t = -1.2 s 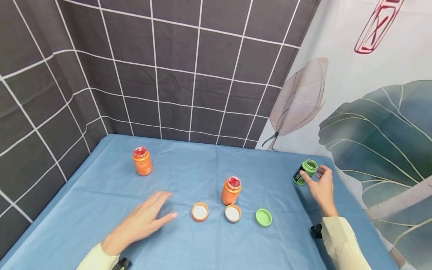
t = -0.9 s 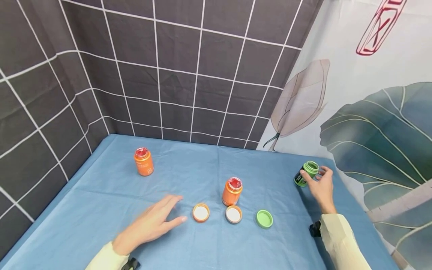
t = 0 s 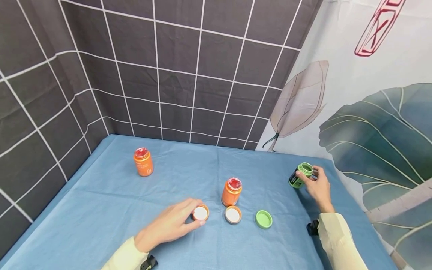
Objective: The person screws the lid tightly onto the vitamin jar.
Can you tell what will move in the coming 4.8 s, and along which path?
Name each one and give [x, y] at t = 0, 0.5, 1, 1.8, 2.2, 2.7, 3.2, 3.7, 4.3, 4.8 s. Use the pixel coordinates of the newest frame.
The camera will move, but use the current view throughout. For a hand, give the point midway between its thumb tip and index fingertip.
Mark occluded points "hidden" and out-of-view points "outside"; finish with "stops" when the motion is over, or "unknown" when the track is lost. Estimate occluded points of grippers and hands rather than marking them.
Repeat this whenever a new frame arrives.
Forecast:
green and black vitamin jar: [301, 175] [294, 178] [281, 182] [271, 189] [266, 191] stops
left hand: [206, 215] [217, 216] [233, 219] [240, 219] [255, 225] [267, 232] [277, 230] [272, 231] [273, 230] [277, 221]
right hand: [311, 170] [303, 173] [289, 178] [276, 186] [272, 189] [269, 190] stops

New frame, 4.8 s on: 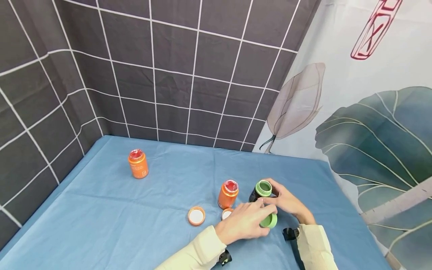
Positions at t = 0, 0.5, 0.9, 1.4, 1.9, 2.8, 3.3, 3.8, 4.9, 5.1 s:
green jar lid: [269, 220] [269, 203] [269, 194] [268, 187] stops
left hand: [274, 224] [277, 204] [276, 195] [274, 187] [272, 186] stops

